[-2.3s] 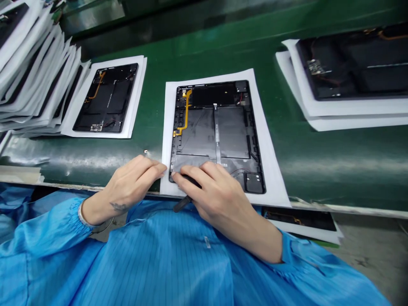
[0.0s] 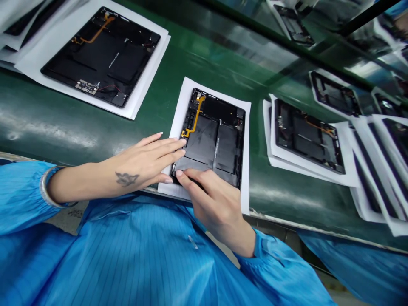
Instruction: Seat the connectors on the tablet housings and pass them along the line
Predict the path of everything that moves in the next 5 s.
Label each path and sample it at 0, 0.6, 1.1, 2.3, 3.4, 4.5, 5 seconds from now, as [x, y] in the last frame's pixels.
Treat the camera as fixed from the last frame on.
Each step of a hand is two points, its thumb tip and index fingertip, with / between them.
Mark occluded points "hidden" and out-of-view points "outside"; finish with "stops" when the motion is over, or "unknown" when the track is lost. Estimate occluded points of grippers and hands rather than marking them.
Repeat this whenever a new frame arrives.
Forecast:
black pointed stick tool: hidden hidden [285, 225] hidden [209, 231] [221, 198] [247, 212]
left hand: [170, 177]/[184, 155] [170, 177]/[183, 156] [169, 180]/[187, 155] [170, 179]/[184, 156] [162, 176]/[176, 173] [174, 183]/[178, 176] [168, 177]/[178, 174]
right hand: [190, 183]/[178, 176] [179, 189]/[176, 187] [277, 219]/[287, 207] [190, 183]/[178, 176] [191, 203]/[190, 193] [193, 183]/[185, 186] [211, 191]/[205, 193]

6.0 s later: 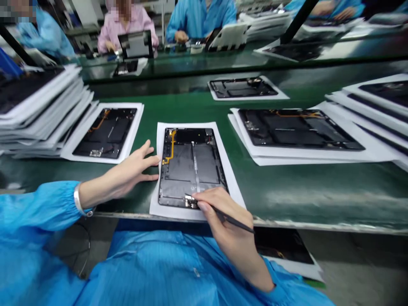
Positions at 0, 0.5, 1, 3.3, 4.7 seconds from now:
black tablet housing on white sheet: [191, 166] [144, 125] [40, 91] stops
black tablet housing on white sheet: [244, 88] [244, 88] [244, 88] [194, 165] [196, 164]
black pointed stick tool: [224, 216] [244, 213] [248, 224] [263, 241] [181, 212]
left hand: [163, 154]/[148, 138] [118, 111]/[117, 115] [107, 109]/[104, 94] [156, 200]/[157, 197] [162, 190]/[164, 194]
right hand: [202, 201]/[193, 201] [221, 203]/[213, 205] [221, 215]/[213, 213] [240, 223]/[211, 196] [181, 196]/[169, 196]

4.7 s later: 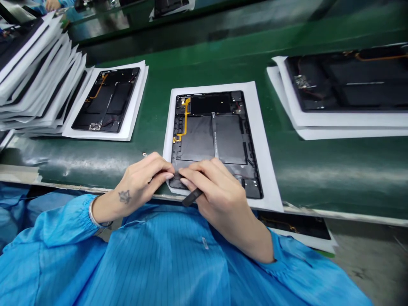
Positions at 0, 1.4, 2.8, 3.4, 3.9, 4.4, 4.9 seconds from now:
black pointed stick tool: [193, 196] hidden hidden hidden hidden hidden [213, 237]
left hand: [171, 172]/[173, 176] [165, 184]/[173, 177] [171, 184]/[181, 166] [172, 183]/[181, 167] [171, 185]/[181, 167] [154, 178]/[168, 166] [159, 181]/[174, 176]
right hand: [193, 178]/[179, 178] [196, 191]/[183, 158] [186, 190]/[177, 184] [187, 187]/[175, 179] [178, 190]/[176, 185] unknown

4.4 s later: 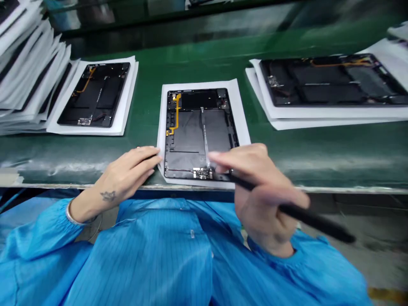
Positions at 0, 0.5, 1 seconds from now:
black pointed stick tool: hidden [208, 216] [225, 220]
left hand: [150, 170]/[164, 157] [156, 172]/[169, 166] [154, 172]/[169, 167]

